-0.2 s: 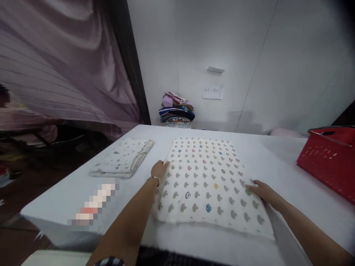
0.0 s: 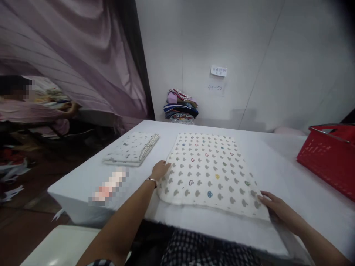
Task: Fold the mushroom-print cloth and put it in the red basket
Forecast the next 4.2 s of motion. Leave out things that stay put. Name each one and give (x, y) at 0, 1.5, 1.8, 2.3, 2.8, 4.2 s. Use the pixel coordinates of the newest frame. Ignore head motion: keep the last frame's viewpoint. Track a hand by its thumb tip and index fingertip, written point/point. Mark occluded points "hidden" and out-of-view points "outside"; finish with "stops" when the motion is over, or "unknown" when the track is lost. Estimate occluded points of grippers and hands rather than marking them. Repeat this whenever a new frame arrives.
left hand: (170, 163)/(166, 163) (191, 160)/(186, 155) (185, 161)/(180, 154) (181, 179)/(180, 169) (183, 171)/(180, 162) (184, 157)/(181, 150)

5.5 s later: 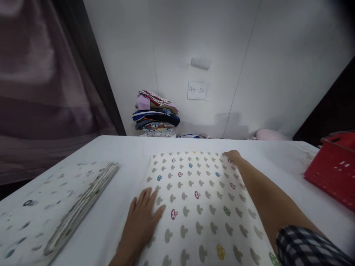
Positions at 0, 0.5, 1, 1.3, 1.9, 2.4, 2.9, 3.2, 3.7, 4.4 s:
mushroom-print cloth: hidden (199, 212) (198, 212) (198, 212) (200, 211) (200, 211) (200, 211) (200, 211) (200, 211) (202, 233)
left hand: (159, 208)/(156, 191) (159, 208)/(156, 191) (159, 208)/(157, 191) (159, 208)/(157, 191) (161, 208)/(157, 192) (162, 210)/(158, 192) (163, 210)/(158, 193) (163, 210)/(157, 193) (163, 212)/(156, 194) outside

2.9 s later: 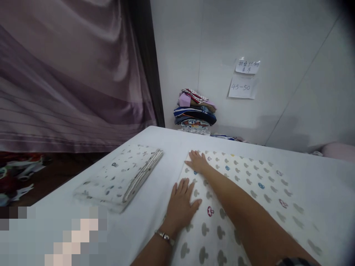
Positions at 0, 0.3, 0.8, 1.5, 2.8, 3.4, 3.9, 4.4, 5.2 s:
mushroom-print cloth: (243, 214) (243, 214) (243, 214) (248, 242) (251, 237) (249, 240) (250, 238) (249, 244) (251, 260)
left hand: (199, 200)/(194, 183) (199, 200)/(194, 183) (199, 202)/(192, 184) (160, 262)/(155, 235) outside/(144, 253) outside/(142, 252) outside/(142, 251) outside/(147, 262) outside
right hand: (185, 161)/(188, 153) (188, 174)/(191, 165) outside/(270, 264) outside unknown

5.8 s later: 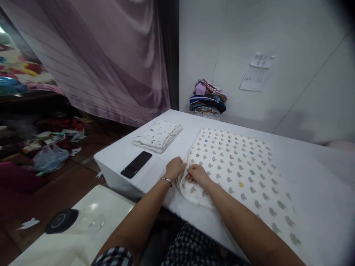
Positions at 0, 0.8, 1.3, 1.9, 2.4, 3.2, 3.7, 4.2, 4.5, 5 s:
left hand: (184, 165)/(182, 164) (182, 162)/(182, 164) (182, 160)/(181, 162) (187, 160)/(184, 162) (187, 158)/(186, 159) (190, 153)/(189, 152) (189, 151)/(188, 152) unknown
right hand: (187, 170)/(188, 172) (187, 171)/(185, 166) (185, 173)/(183, 163) (184, 175)/(181, 171) (185, 174)/(182, 165) (184, 174)/(182, 170) (185, 173)/(185, 162) (184, 174)/(182, 166) (184, 174)/(181, 172) (199, 146)/(197, 147)

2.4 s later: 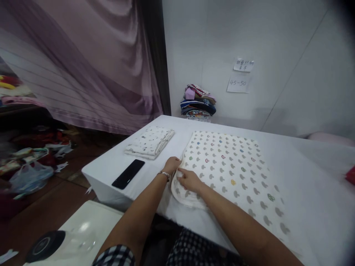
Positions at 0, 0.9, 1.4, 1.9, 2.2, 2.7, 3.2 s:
left hand: (180, 162)/(179, 163) (184, 157)/(182, 156) (183, 155)/(182, 156) unknown
right hand: (179, 179)/(176, 170) (178, 178)/(176, 175) (179, 178)/(178, 166) (178, 178)/(176, 171) (179, 178)/(175, 177) (191, 149)/(190, 151) (188, 149)/(188, 150)

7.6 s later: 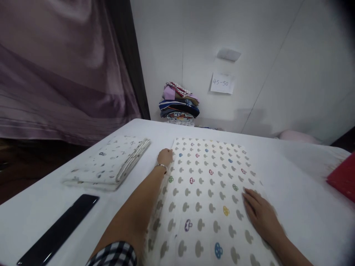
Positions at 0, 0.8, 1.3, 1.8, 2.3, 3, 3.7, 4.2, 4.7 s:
left hand: (171, 151)/(171, 154) (171, 153)/(172, 152) (171, 154)/(172, 152) (171, 151)/(171, 154) (171, 153)/(170, 155) (169, 153)/(167, 152) (164, 171)/(162, 170) (163, 172)/(160, 172) (161, 176)/(159, 177)
right hand: (246, 204)/(242, 195) (245, 204)/(242, 195) (245, 204)/(242, 195) (245, 204)/(242, 195) (245, 204)/(242, 195) (245, 204)/(242, 195) (247, 200)/(241, 193) (286, 224)/(278, 213) (285, 243)/(283, 240)

